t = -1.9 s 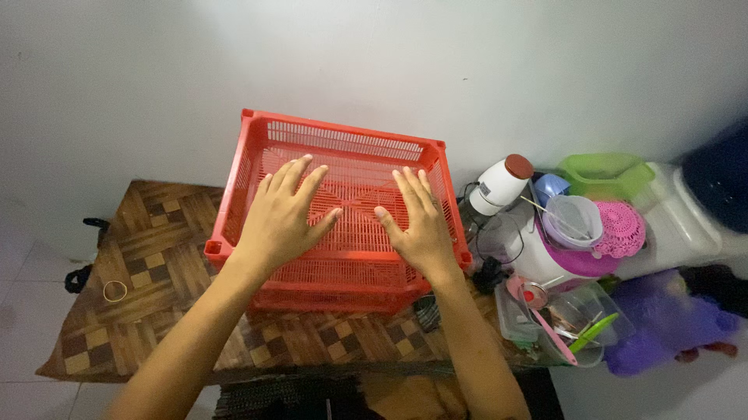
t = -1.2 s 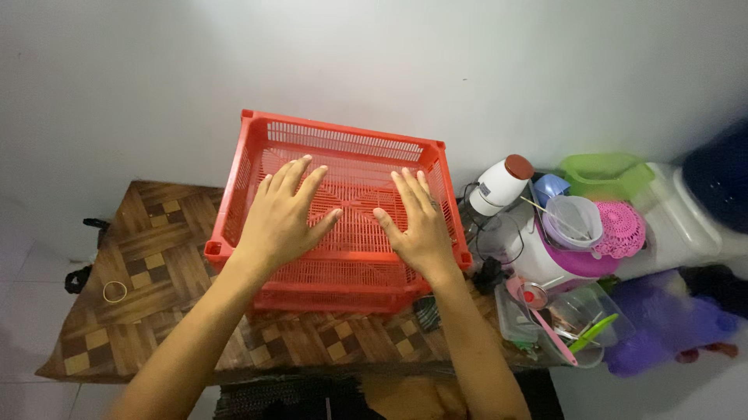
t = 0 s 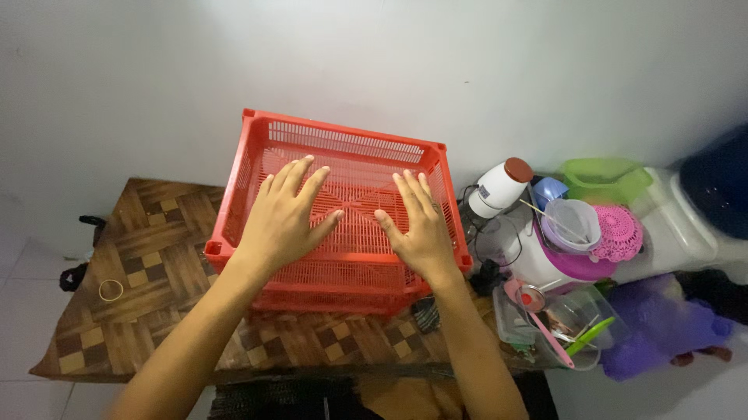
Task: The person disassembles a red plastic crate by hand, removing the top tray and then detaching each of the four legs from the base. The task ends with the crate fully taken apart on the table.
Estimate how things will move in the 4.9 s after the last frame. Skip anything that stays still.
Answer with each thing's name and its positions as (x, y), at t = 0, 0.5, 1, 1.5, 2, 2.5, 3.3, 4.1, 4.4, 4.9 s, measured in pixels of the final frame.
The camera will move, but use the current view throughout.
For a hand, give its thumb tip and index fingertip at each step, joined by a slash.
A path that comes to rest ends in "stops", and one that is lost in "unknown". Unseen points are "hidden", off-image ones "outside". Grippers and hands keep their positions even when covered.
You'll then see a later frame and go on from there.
left hand: (339, 214)/(323, 166) (339, 213)/(322, 167) (328, 209)/(315, 173) (190, 238)/(192, 220) (185, 265)/(215, 259) (185, 270)/(219, 256) (183, 249)/(186, 243) (459, 287)/(473, 245) (467, 282)/(461, 255) (456, 271)/(458, 257)
right hand: (375, 214)/(397, 174) (375, 214)/(397, 175) (396, 212)/(402, 190) (471, 260)/(470, 244) (453, 281)/(460, 263) (469, 283)/(447, 267) (462, 282)/(435, 278) (460, 281)/(449, 262) (457, 278)/(447, 261) (449, 274)/(441, 264)

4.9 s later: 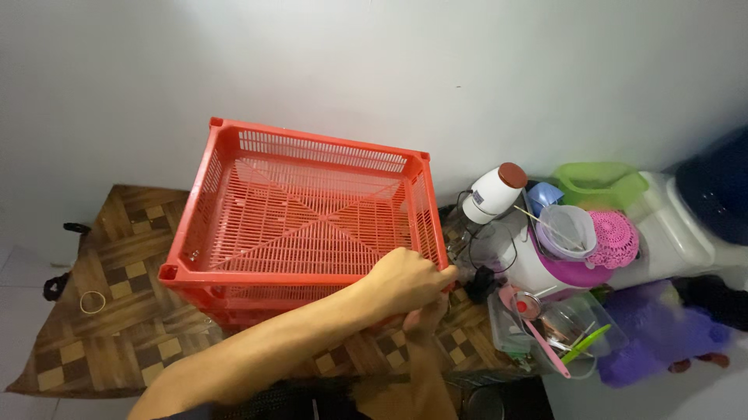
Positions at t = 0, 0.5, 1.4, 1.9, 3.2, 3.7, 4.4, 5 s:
left hand: (436, 288)/(438, 272) (442, 291)/(444, 270) (440, 293)/(437, 273) (445, 300)/(444, 269) (280, 267)/(269, 249) (259, 257)/(251, 246) (252, 252)/(228, 213) (247, 249)/(228, 217)
right hand: (435, 285)/(427, 274) (419, 283)/(418, 276) (441, 288)/(437, 265) (443, 294)/(434, 271) (437, 302)/(436, 278) (437, 294)/(435, 276) (426, 260)/(423, 242) (427, 261)/(420, 246)

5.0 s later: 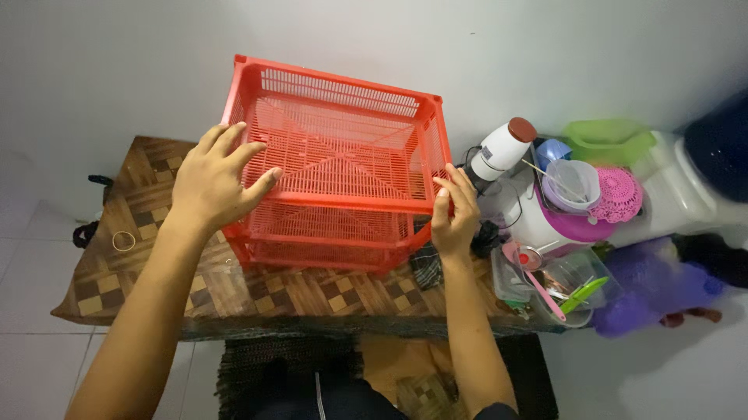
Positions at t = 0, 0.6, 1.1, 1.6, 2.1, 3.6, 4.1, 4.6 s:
red plastic tiered crate: (335, 157) (335, 158) (336, 158) (334, 159) (336, 164) (328, 175) (330, 166) (332, 166)
left hand: (278, 172)/(258, 144) (278, 173)/(259, 145) (278, 176)/(260, 146) (274, 171)/(257, 145) (272, 174)/(256, 152) (230, 173)/(215, 153) (206, 201)/(204, 181) (209, 205)/(218, 198)
right hand: (444, 190)/(438, 179) (445, 189)/(438, 179) (446, 190)/(440, 179) (443, 190)/(437, 180) (440, 191)/(433, 181) (404, 145)/(403, 141) (195, 202)/(199, 177) (197, 207)/(192, 185)

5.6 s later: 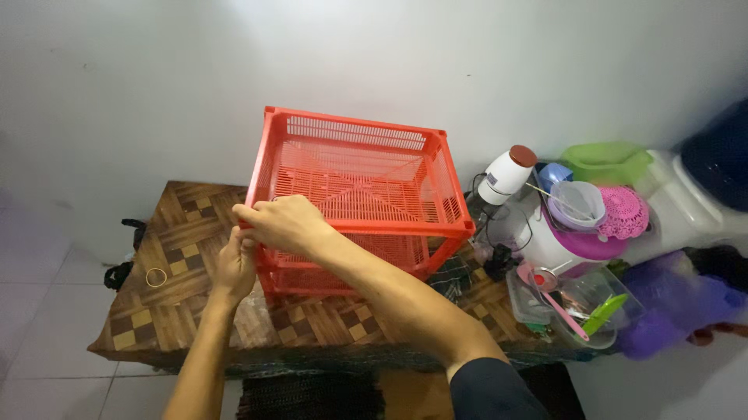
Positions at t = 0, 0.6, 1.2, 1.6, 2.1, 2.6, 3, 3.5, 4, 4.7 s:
red plastic tiered crate: (355, 191) (355, 192) (355, 191) (357, 192) (358, 193) (354, 197) (366, 198) (371, 193) (372, 190) (354, 192)
left hand: (251, 238)/(257, 230) (232, 230)/(258, 231) (238, 223)/(258, 226) (243, 220)/(261, 230) (241, 225)/(252, 229) (220, 225)/(250, 228) (228, 187)/(231, 189) (354, 141)/(356, 121) (310, 100)/(316, 97) (358, 99)/(363, 102)
right hand: (238, 236)/(244, 212) (234, 231)/(241, 214) (236, 232)/(243, 218) (235, 233)/(244, 220) (237, 222)/(241, 202) (235, 236)/(237, 194) (444, 238)/(439, 250) (463, 157)/(468, 151) (455, 163)/(460, 151) (447, 145)/(446, 134)

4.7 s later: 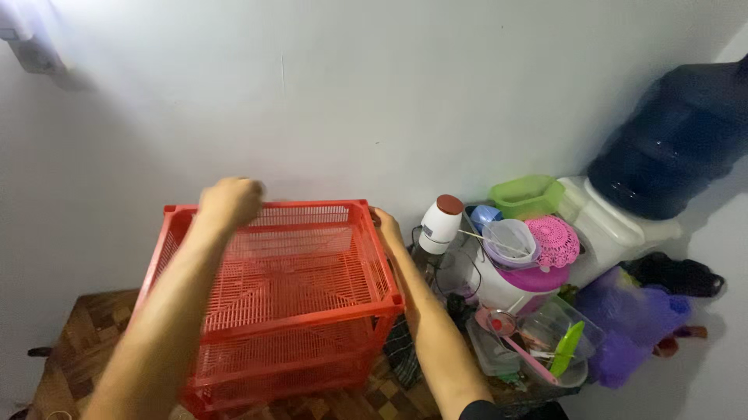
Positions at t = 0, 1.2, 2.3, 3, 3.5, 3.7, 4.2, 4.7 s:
red plastic tiered crate: (273, 286) (261, 284) (255, 289) (256, 290) stops
left hand: (249, 198)/(259, 198) (368, 210)/(358, 209) stops
right hand: (364, 217)/(362, 206) (363, 223)/(358, 220) stops

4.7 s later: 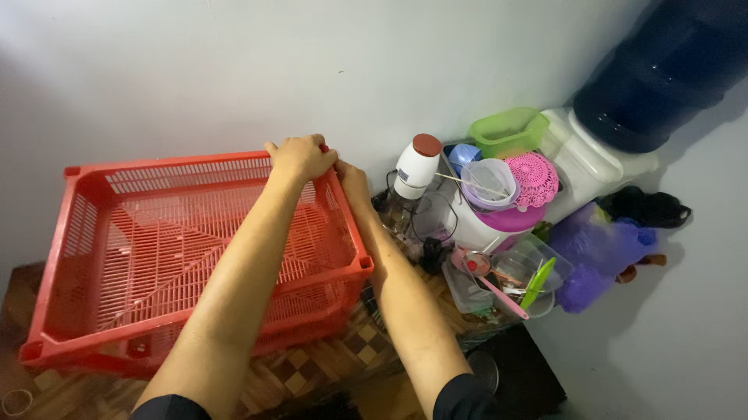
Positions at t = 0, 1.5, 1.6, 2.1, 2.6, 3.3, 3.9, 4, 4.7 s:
red plastic tiered crate: (203, 257) (216, 246) (220, 248) (231, 245) (215, 249) (214, 259) (213, 267) (213, 262) (215, 260)
left hand: (331, 154)/(322, 153) (313, 224)/(330, 182) (267, 173)/(309, 176) (134, 184)/(121, 159) (61, 213)/(34, 187) (23, 351)/(84, 335) (21, 353)/(84, 331) (19, 352)/(84, 328) (28, 348)/(91, 323)
right hand: (331, 171)/(327, 169) (322, 169)/(318, 159) (326, 165)/(319, 163) (316, 167)/(313, 163) (356, 179)/(351, 170) (367, 251)/(353, 242) (363, 259)/(347, 262) (361, 255)/(345, 260) (364, 253)/(345, 258)

